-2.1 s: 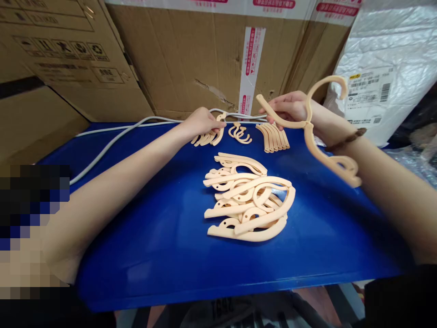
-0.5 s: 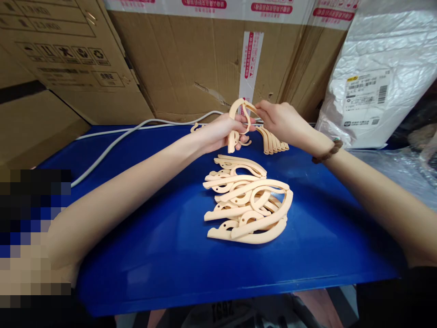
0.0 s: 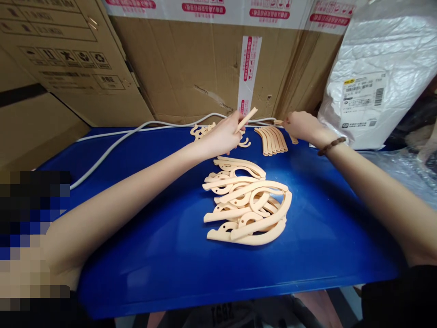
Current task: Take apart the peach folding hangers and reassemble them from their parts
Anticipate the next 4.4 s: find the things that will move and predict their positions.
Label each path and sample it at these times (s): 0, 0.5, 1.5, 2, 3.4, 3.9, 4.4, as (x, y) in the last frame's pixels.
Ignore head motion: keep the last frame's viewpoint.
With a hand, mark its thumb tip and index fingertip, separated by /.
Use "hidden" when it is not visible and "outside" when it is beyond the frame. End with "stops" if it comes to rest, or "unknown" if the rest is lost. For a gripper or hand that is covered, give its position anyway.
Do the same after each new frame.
peach folding hanger: (243, 121) (240, 121) (227, 122) (252, 108) (284, 116) (245, 113) (281, 90)
peach hanger arm: (287, 129) (285, 137) (280, 140) stops
small peach hanger clip: hidden hidden hidden hidden hidden (230, 132) (207, 120)
peach hanger hook: hidden hidden hidden (228, 103) (235, 131) (237, 139) (237, 139)
left hand: (242, 136)/(249, 126) (239, 136)/(248, 122) (242, 90)/(245, 114) (241, 75)/(225, 107) (242, 116)/(236, 130) (242, 111)/(246, 120) (215, 108)/(216, 119)
right hand: (283, 122)/(285, 128) (279, 131)/(280, 133) (261, 113)/(265, 121) (251, 99)/(254, 112) (290, 76)/(286, 75) (260, 112)/(256, 116) (279, 86)/(276, 100)

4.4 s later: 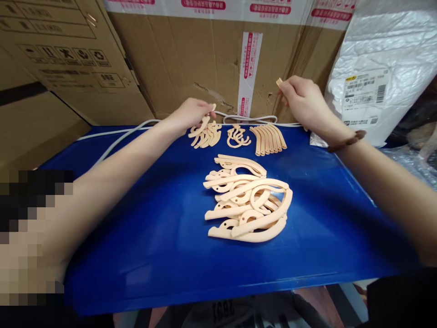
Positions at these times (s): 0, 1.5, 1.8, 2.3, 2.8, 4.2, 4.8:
peach folding hanger: (262, 200) (262, 200) (262, 200) (262, 200) (262, 190) (342, 153) (347, 149)
small peach hanger clip: (207, 118) (198, 134) (198, 134) hidden hidden hidden hidden
small peach hanger clip: hidden hidden hidden hidden hidden (222, 120) (207, 131)
left hand: (216, 106)/(216, 117) (265, 156)/(264, 142) (260, 155)/(262, 144) (261, 149)/(260, 138) (252, 159)/(252, 156) (222, 107)/(220, 114) (213, 123)/(204, 125)
right hand: (280, 83)/(277, 98) (288, 145)/(275, 139) (289, 147)/(277, 143) (275, 150)/(269, 149) (251, 171)/(253, 169) (285, 118)/(286, 135) (307, 108)/(292, 110)

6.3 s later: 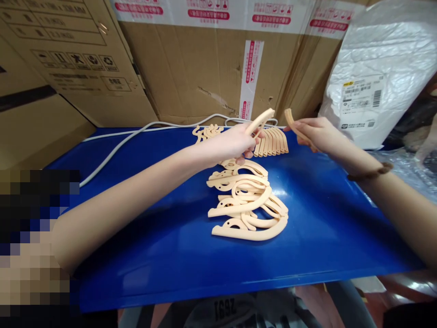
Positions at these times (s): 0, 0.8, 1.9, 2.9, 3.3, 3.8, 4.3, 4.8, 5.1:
peach folding hanger: (254, 128) (260, 133) (259, 137) (298, 141) (267, 120) (245, 117) (263, 121) (259, 129) (257, 142)
small peach hanger clip: hidden hidden hidden hidden hidden (229, 134) (200, 113) (196, 130) (194, 138)
peach hanger hook: hidden hidden hidden (233, 129) (236, 141) stops
left hand: (252, 150)/(263, 136) (256, 143)/(260, 138) (275, 104)/(268, 127) (229, 125)/(232, 133) (247, 110)/(250, 129) (236, 113)/(245, 115) (207, 100)/(210, 102) unknown

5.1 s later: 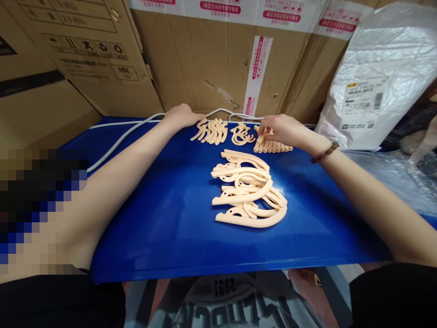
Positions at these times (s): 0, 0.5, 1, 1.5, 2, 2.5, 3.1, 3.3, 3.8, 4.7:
peach folding hanger: (244, 185) (244, 185) (244, 185) (244, 185) (247, 172) (259, 147) (293, 141) (297, 133) (278, 117) (245, 91)
small peach hanger clip: hidden hidden hidden hidden hidden (241, 120) (240, 120) (223, 114) (208, 126) hidden
left hand: (210, 120)/(197, 123) (215, 123)/(208, 123) (232, 150)/(234, 142) (230, 157)/(233, 155) (241, 133)/(239, 142) (243, 111)/(244, 115) (240, 109)/(240, 115) (224, 107)/(223, 113) (228, 105)/(221, 119) (247, 115)/(249, 112)
right hand: (267, 136)/(261, 137) (270, 136)/(260, 141) (270, 131)/(261, 129) (254, 142)/(255, 143) (241, 156)/(243, 157) (254, 116)/(256, 106) (256, 117)/(257, 123) (250, 119)/(253, 120) unknown

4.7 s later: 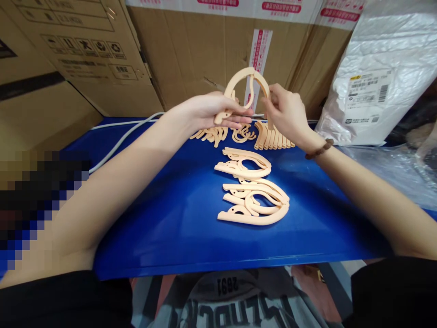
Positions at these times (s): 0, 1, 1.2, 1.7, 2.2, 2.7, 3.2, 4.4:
peach folding hanger: (246, 87) (235, 111) (233, 107) (235, 102) (257, 96) (267, 109) (291, 110) hidden
peach hanger hook: hidden hidden hidden hidden hidden (245, 113) (241, 130) (240, 133)
left hand: (248, 112)/(250, 109) (241, 125)/(241, 119) (243, 122)/(243, 116) (254, 88)/(240, 120) (235, 66)/(224, 91) (252, 92)/(239, 111) (245, 122)/(240, 122) (239, 77)/(237, 104)
right hand: (261, 101)/(260, 104) (271, 122)/(271, 123) (270, 125)/(269, 124) (267, 111)/(264, 118) (252, 98)/(255, 103) (262, 100)/(263, 111) (275, 85)/(267, 87) unknown

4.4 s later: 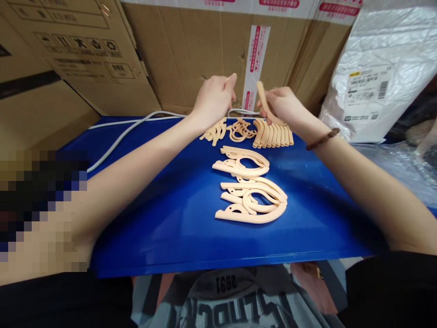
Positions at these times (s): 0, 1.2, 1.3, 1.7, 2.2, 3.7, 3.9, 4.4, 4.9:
peach folding hanger: (244, 162) (244, 162) (244, 162) (247, 162) (248, 155) (248, 97) (231, 89) (232, 104) (234, 109)
left hand: (235, 74)/(234, 101) (231, 157)/(233, 150) (231, 155)/(233, 151) (230, 155)/(234, 151) (236, 140)/(241, 132) (229, 80)/(232, 114) (236, 88)/(235, 98) (236, 114)/(246, 110) (241, 124)/(245, 118)

